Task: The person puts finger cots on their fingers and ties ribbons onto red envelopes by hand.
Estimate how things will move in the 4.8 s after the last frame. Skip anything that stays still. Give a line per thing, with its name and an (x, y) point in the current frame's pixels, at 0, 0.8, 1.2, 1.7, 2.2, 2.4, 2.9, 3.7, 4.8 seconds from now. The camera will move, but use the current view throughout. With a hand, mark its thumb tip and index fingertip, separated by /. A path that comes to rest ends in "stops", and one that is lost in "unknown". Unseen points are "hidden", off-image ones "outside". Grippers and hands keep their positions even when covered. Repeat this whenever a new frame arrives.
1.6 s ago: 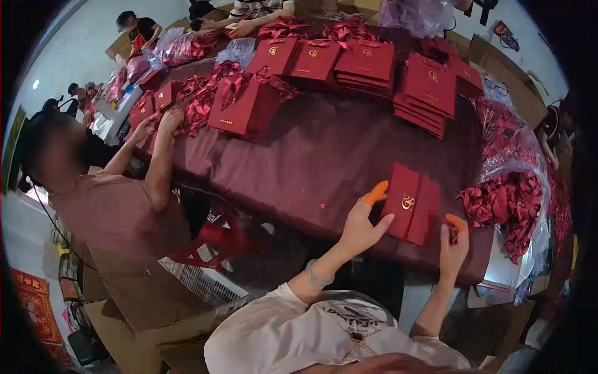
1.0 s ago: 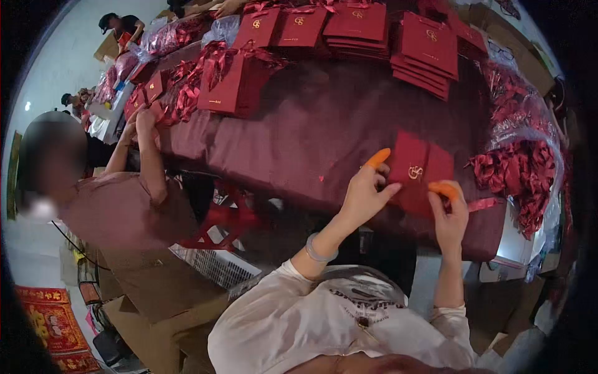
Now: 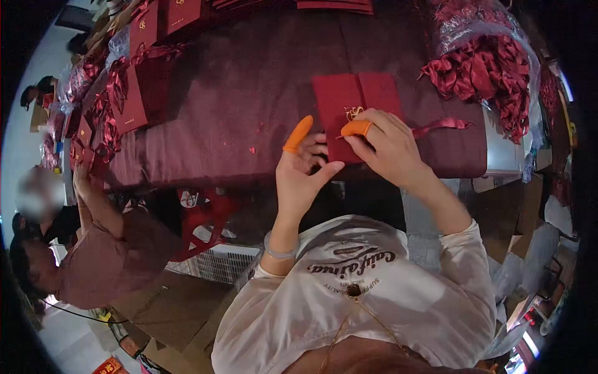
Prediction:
red paper gift bag with gold logo: (358, 112) (354, 110) (361, 111) (368, 111) (369, 110) (368, 114) (372, 126) (366, 136) (363, 143)
red satin ribbon: (425, 129) (398, 121) (440, 120) (433, 127) (431, 128) (420, 119) (358, 154) (370, 148) (353, 164)
left hand: (341, 166)/(310, 121) (340, 168)/(313, 122) (340, 168)/(309, 124) (324, 157)/(323, 120) (324, 155)/(326, 148) (297, 163)/(295, 159) (278, 158)/(267, 137) (331, 131)/(300, 100) (331, 137)/(305, 102)
right hand: (353, 139)/(355, 129) (348, 161)/(346, 150) (347, 146)/(352, 137) (352, 152)/(351, 141) (350, 157)/(350, 134) (349, 155)/(346, 136) (401, 115)/(414, 106) (410, 90)/(401, 78) (346, 131)/(341, 120)

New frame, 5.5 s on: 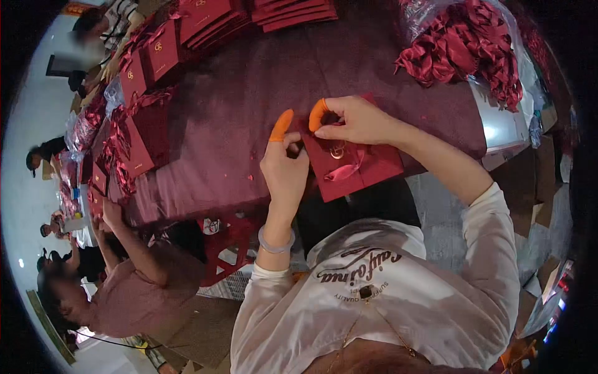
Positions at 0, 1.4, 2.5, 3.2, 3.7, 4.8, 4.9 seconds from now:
red paper gift bag with gold logo: (352, 152) (352, 157) (350, 153) (348, 156) (346, 156) (329, 132) (327, 132)
red satin ribbon: (344, 171) (316, 149) (314, 159) (319, 163) (313, 161) (265, 141) (265, 141)
red satin ribbon: hidden hidden hidden hidden hidden (418, 66) (405, 98)
left hand: (303, 146)/(288, 114) (329, 163)/(296, 141) (297, 164)/(274, 144) (264, 166)/(260, 158) (252, 179)/(252, 171) (358, 186)/(349, 168) (358, 187)/(349, 167)
right hand: (320, 136)/(315, 126) (330, 128)/(323, 124) (319, 146)/(312, 131) (311, 126)/(299, 126) (318, 113)/(304, 111) (417, 77)/(428, 75) (402, 112)/(412, 105)

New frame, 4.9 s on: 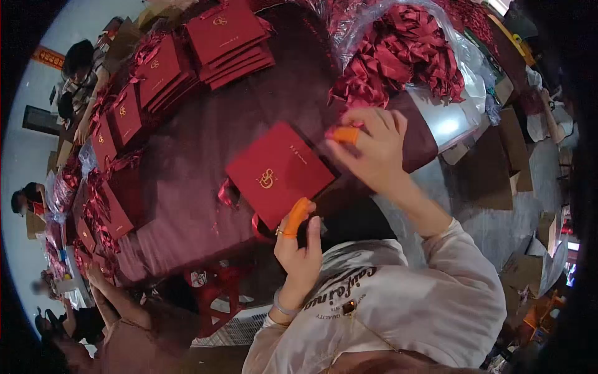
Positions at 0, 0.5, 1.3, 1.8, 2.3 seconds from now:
red satin ribbon: (338, 129) (338, 166) (338, 212) (346, 194) (338, 239)
left hand: (314, 219)/(301, 203) (333, 215)/(322, 202) (326, 279)/(325, 266) (307, 255)/(299, 245) (283, 241)/(277, 225)
right hand: (338, 142)/(346, 134) (329, 210)/(334, 197) (363, 183)/(351, 158) (312, 254)/(298, 236) (305, 224)/(302, 223)

